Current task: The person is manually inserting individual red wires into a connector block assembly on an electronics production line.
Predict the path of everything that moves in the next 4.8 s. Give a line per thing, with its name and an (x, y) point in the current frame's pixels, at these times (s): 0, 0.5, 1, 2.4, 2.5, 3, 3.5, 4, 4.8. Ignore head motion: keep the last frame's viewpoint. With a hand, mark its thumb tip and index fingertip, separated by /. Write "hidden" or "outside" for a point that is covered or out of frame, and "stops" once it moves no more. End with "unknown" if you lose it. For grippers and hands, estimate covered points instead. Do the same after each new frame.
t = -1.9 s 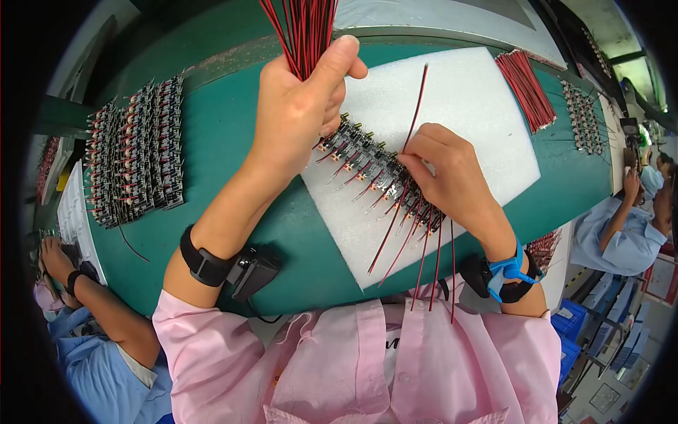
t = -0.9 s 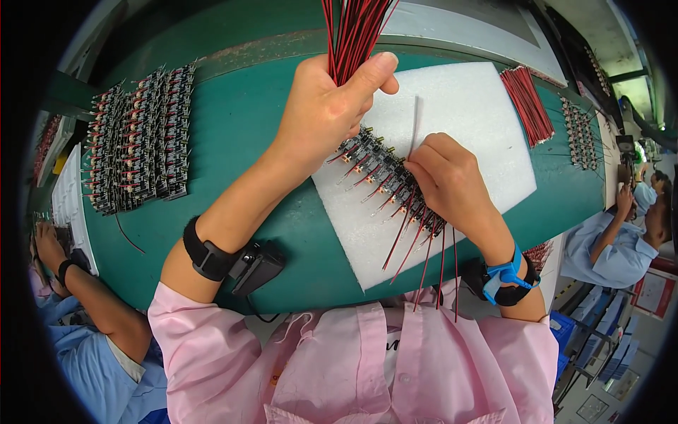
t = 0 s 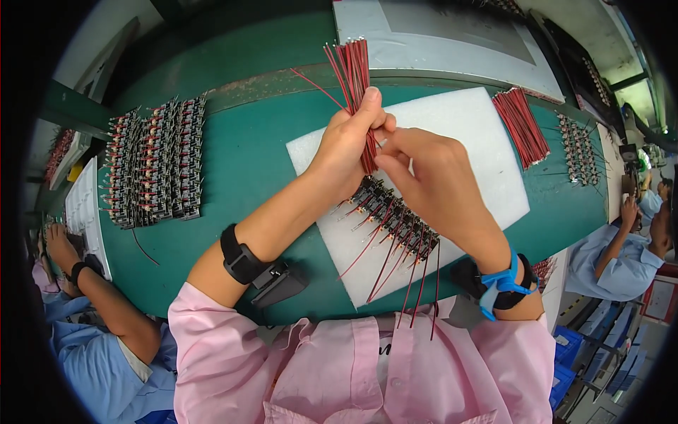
bundle of red and black wires: (359, 101) (357, 99) (340, 100) (356, 103) (349, 99) (250, 107) (276, 86) (279, 91) (283, 93)
single red wire: (335, 100) (331, 95) (349, 112) (443, 133) (447, 133) (439, 149) (429, 150) (433, 159) (436, 188)
left hand: (379, 88)/(385, 124) (369, 85)/(372, 128) (368, 91)/(370, 125) (391, 130)/(370, 150) (386, 122)/(364, 146) (289, 93)/(282, 127) (309, 64)/(293, 111) (309, 64)/(300, 109) (319, 65)/(307, 108)
right hand: (386, 161)/(394, 154) (384, 147)/(389, 144) (410, 129)/(408, 136) (403, 169)/(407, 173) (403, 173)/(407, 177) (395, 183)/(398, 182) (395, 182)/(403, 186) stops

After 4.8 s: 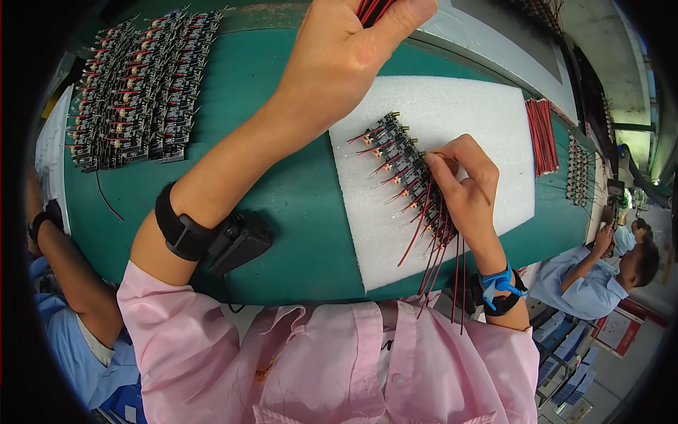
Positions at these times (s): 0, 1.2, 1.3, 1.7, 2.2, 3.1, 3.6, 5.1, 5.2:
bundle of red and black wires: (371, 13) (404, 33) (404, 33) (404, 35) (404, 34) (406, 34) (388, 25) (429, 68) (432, 74)
single red wire: (469, 175) (474, 134) (473, 137) (473, 138) (453, 177) (463, 187) (430, 192) (384, 209) (384, 209)
left hand: (436, 2)/(395, 43) (429, 54)/(394, 77) (431, 54)/(395, 76) (430, 55)/(396, 75) (430, 53)/(397, 76) (437, 53)/(389, 79) (428, 41)/(398, 73) (451, 101)/(438, 112) (449, 106)/(432, 114)
right hand: (433, 159)/(438, 159) (433, 157)/(440, 165) (433, 157)/(440, 166) (433, 157)/(440, 165) (434, 162)/(441, 166) (437, 160)/(438, 157) (437, 165)/(435, 159) (460, 94)/(455, 103) (459, 99)/(456, 109)

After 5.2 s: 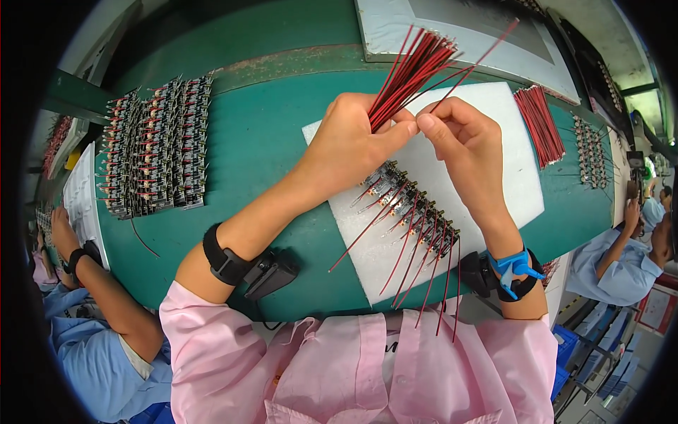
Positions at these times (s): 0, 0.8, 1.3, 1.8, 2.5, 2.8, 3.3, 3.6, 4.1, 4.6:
bundle of red and black wires: (392, 100) (391, 96) (392, 94) (393, 93) (392, 92) (360, 67) (352, 66) (364, 56) (367, 84) (370, 92)
single red wire: (471, 69) (443, 113) (445, 116) (442, 116) (436, 154) (429, 173) (414, 212) stops
left hand: (413, 126)/(401, 137) (404, 124)/(390, 130) (406, 122)/(386, 127) (404, 115)/(377, 128) (404, 111)/(379, 125) (394, 78)/(390, 102) (380, 48)/(404, 76) (397, 39)/(422, 60) (399, 101)/(392, 121) (395, 113)/(382, 124)
right hand: (422, 116)/(423, 127) (410, 162)/(419, 169) (410, 163)/(420, 168) (409, 163)/(419, 167) (411, 167)/(414, 165) (412, 176)/(409, 166) (428, 134)/(425, 131) (399, 89)/(401, 99) (411, 90)/(410, 101) (403, 99)/(406, 109)

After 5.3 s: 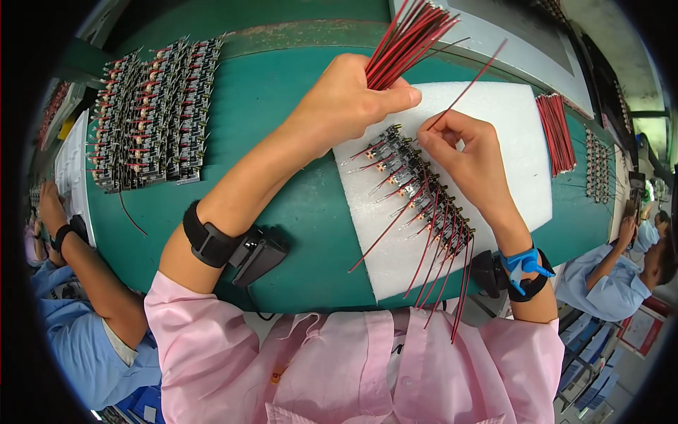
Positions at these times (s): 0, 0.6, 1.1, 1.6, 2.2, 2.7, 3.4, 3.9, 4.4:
bundle of red and black wires: (389, 64) (409, 83) (395, 67) (398, 63) (398, 64) (395, 64) (394, 65) (395, 64) (399, 46)
single red wire: (468, 86) (480, 85) (464, 85) (462, 89) (466, 94) (462, 91) (470, 102) (471, 108) (476, 120)
left hand: (417, 100)/(396, 111) (426, 121)/(414, 126) (415, 103)/(397, 114) (421, 101)/(403, 104) (417, 102)/(398, 107) (416, 92)/(388, 106) (415, 90)/(385, 107) (414, 89)/(386, 106) (426, 121)/(413, 103)
right hand: (423, 138)/(424, 139) (436, 116)/(435, 120) (424, 136)/(430, 140) stops

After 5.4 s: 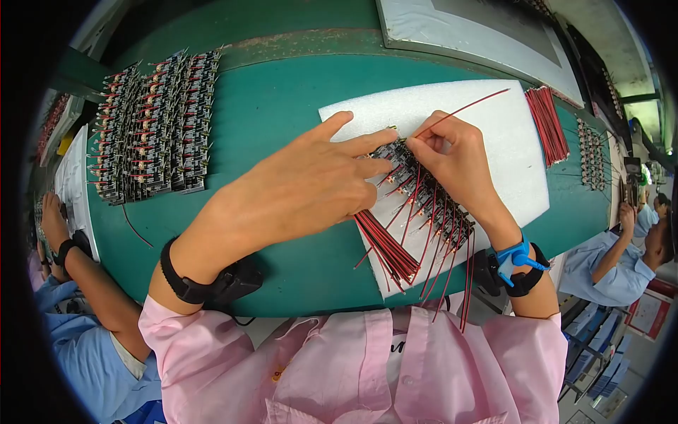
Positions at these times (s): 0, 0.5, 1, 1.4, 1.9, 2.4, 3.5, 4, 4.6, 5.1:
bundle of red and black wires: (371, 231) (199, 42) (382, 45) (390, 35) (361, 43) (378, 57) (392, 65) (387, 64) (391, 61) (392, 60)
single red wire: (460, 109) (420, 149) (375, 193) (403, 191) stops
single red wire: hidden hidden hidden hidden (425, 28) (466, 37) (469, 49) (479, 57) (467, 66) (487, 66)
left hand: (344, 208)/(345, 205) (273, 108)/(248, 116) (408, 35)/(411, 64) (408, 20)/(432, 43) (392, 40)/(399, 68) (411, 70)/(406, 93) (417, 93)/(401, 98) (417, 101)/(397, 107) stops
right hand: (414, 142)/(417, 140) (424, 156)/(414, 146) (430, 165)/(417, 155) (412, 75)/(422, 85) (427, 63)/(432, 76) (422, 64)/(423, 72) (422, 87)/(421, 95) (421, 98)/(424, 99) (429, 96)/(428, 100) (433, 95)/(432, 96)

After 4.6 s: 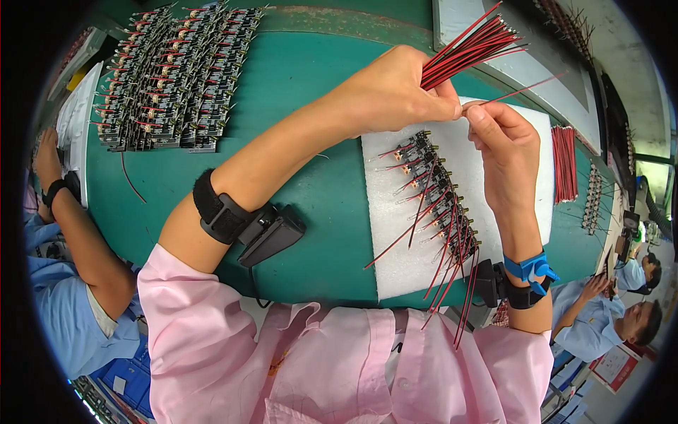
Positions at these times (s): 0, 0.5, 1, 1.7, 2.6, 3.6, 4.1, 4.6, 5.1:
bundle of red and black wires: (445, 66) (447, 65) (454, 77) (414, 90) (406, 117) (410, 126) (414, 127) (411, 122) (382, 46)
single red wire: (516, 92) (536, 99) (523, 110) (493, 102) (495, 98) (503, 102) (501, 101) (494, 108) hidden
left hand: (457, 114)/(439, 117) (460, 115)/(440, 116) (468, 129)/(440, 121) (434, 120)/(391, 130) (402, 143)/(412, 137) (401, 149)/(419, 144) (406, 152)/(423, 145) (407, 146)/(420, 140) (424, 75)/(420, 78)
right hand: (471, 110)/(468, 112) (477, 110)/(474, 110) (466, 132)/(467, 135) (442, 134)/(447, 140) (442, 136)/(444, 134) (445, 140)/(443, 127) (446, 141)/(445, 127) (448, 142)/(447, 128) (466, 153)/(454, 142)

